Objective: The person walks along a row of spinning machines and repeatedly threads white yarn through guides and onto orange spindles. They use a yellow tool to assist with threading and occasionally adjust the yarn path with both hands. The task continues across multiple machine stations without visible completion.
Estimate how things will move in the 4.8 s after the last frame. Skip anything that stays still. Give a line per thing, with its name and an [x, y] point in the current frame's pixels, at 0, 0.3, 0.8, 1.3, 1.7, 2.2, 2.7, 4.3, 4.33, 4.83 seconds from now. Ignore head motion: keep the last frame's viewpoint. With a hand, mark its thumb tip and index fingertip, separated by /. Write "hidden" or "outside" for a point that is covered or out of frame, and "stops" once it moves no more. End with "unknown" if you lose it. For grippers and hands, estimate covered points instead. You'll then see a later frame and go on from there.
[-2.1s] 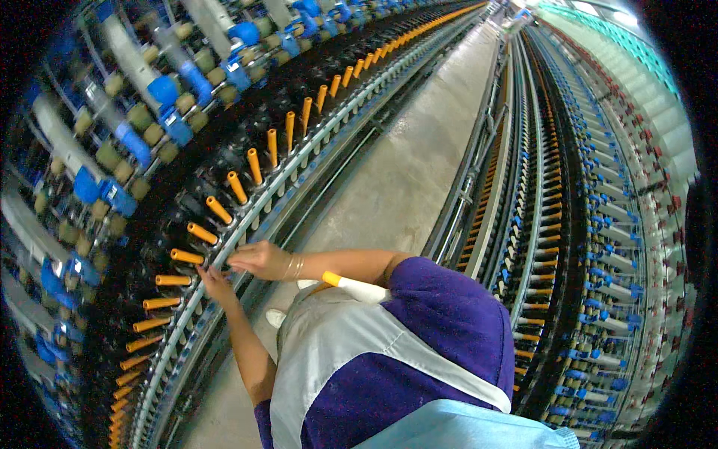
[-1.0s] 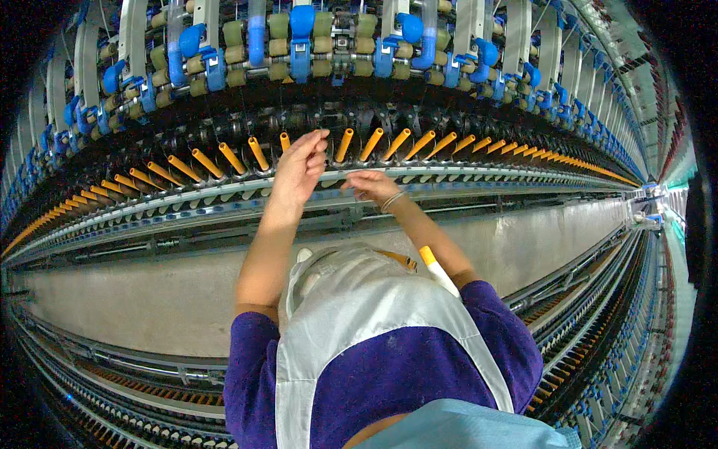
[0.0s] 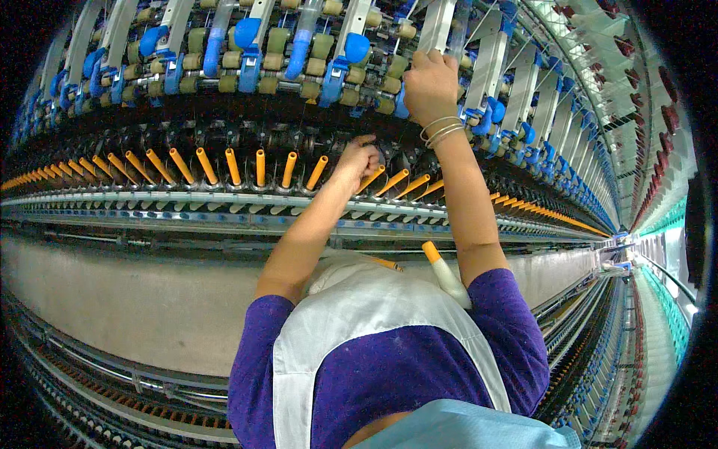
left hand: [374, 151]/[371, 136] [394, 185]/[400, 191] [271, 240]/[265, 231] [68, 257]/[81, 251] [19, 301]/[20, 295] [31, 332]/[35, 334] unknown
right hand: [412, 77]/[411, 76] [402, 72]/[408, 67] [181, 173]/[190, 170] [114, 313]/[118, 309] [56, 328]/[59, 324] [19, 276]/[23, 278] unknown

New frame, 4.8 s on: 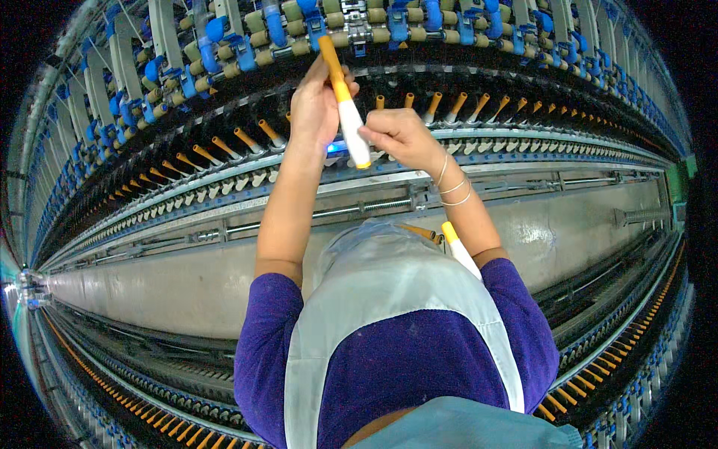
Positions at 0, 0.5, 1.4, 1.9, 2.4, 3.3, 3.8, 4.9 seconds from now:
orange bobbin with white yarn: [344, 103] [326, 205] [204, 216] [303, 144] [325, 113] [320, 119] [320, 119] hidden
left hand: [326, 65]/[334, 60] [341, 196]/[351, 197] [189, 204]/[196, 201] [305, 136]/[311, 134] [329, 104]/[302, 85] [345, 174]/[348, 177] [323, 69]/[332, 71] [548, 226]/[549, 234]
right hand: [366, 137]/[380, 138] [368, 135]/[365, 148] [351, 158]/[350, 156] [399, 83]/[403, 84] [420, 106]/[411, 109] [359, 134]/[358, 134] [292, 7]/[302, 7] [572, 255]/[568, 246]

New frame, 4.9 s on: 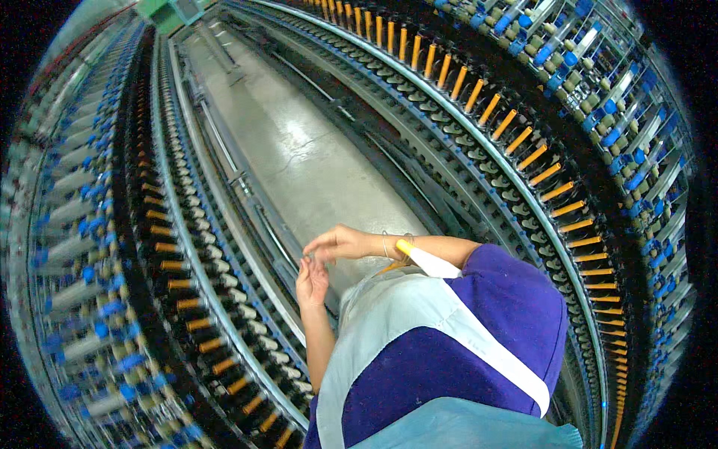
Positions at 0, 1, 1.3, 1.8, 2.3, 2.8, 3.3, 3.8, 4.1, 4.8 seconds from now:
left hand: [301, 259]/[308, 255] [311, 95]/[311, 101] [329, 88]/[328, 96] [327, 57]/[323, 63] [329, 54]/[329, 60] [363, 66]/[366, 69] [377, 72]/[378, 73] [377, 64]/[378, 66] [375, 66]/[376, 67] [400, 58]/[404, 62]
right hand: [323, 258]/[314, 257] [408, 46]/[412, 52] [414, 48]/[418, 52] [360, 22]/[367, 29] [349, 129]/[364, 128] [385, 83]/[388, 86] [409, 81]/[409, 90] [405, 85]/[403, 93] [408, 83]/[407, 91] [401, 76]/[403, 75]

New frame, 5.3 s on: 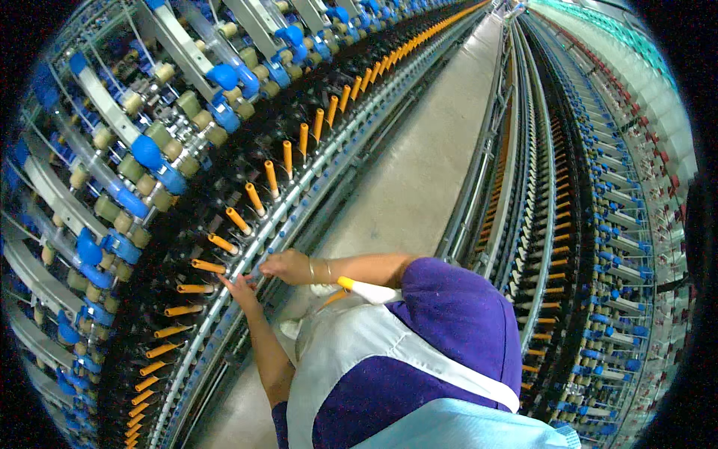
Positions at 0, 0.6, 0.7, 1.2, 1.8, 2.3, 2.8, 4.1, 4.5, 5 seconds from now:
left hand: [238, 274]/[219, 273] [241, 269]/[239, 260] [227, 272]/[232, 262] [222, 295]/[231, 296] [226, 275]/[225, 244] [196, 368]/[192, 361] [212, 379]/[210, 376] [169, 339]/[175, 335] [203, 333]/[189, 329] [212, 340]/[203, 330]
right hand: [271, 276]/[269, 273] [244, 221]/[243, 229] [248, 282]/[254, 287] [139, 192]/[130, 202] [135, 206]/[145, 196] [237, 344]/[199, 339] [219, 351]/[219, 348] [205, 344]/[206, 340] [215, 344]/[213, 342] [133, 327]/[124, 327]

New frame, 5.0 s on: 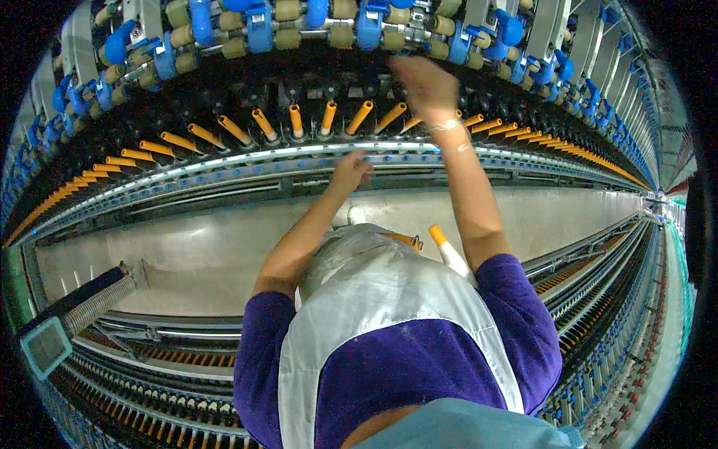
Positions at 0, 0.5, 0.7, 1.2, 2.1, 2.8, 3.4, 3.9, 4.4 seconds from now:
left hand: [368, 160]/[360, 145] [342, 192]/[356, 188] [370, 162]/[383, 165] [381, 153]/[404, 140] [104, 270]/[102, 263] [81, 250]/[80, 253] [53, 282]/[55, 278] [31, 261]/[32, 257] [32, 254]/[32, 251]
right hand: [405, 78]/[397, 66] [373, 134]/[359, 134] [444, 55]/[446, 54] [420, 26]/[425, 31] [88, 261]/[93, 264] [64, 233]/[68, 230] [27, 239]/[30, 237] [18, 219]/[20, 214] [65, 238]/[66, 232]

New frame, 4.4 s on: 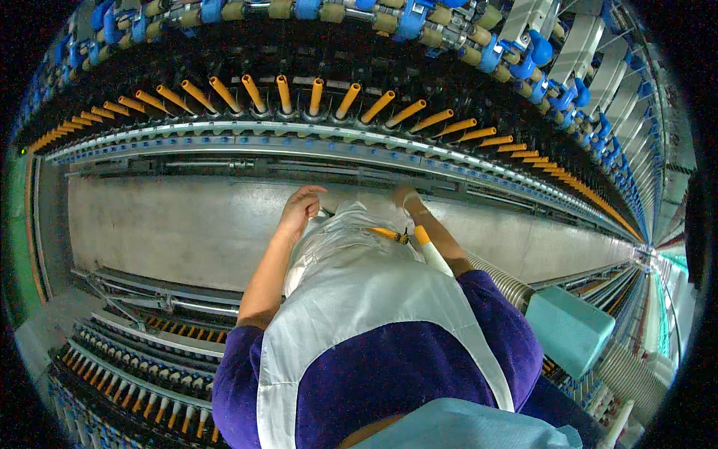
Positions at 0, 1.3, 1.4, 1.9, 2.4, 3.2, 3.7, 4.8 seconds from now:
empty orange bobbin tube: [316, 97] [315, 151] [320, 151] [387, 136] [293, 159] [308, 160] [433, 96] [369, 112]
left hand: [316, 198]/[324, 190] [300, 153]/[295, 121] [300, 151]/[297, 124] [373, 183]/[369, 194] [289, 154]/[292, 152] [277, 160]/[288, 156] [378, 63]/[401, 77] [343, 152]/[343, 159]
right hand: [386, 192]/[385, 183] [366, 148]/[370, 138] [373, 150]/[375, 140] [389, 157]/[378, 165] [373, 168]/[373, 167] [359, 145]/[362, 141] [461, 94]/[462, 93] [386, 180]/[394, 175]

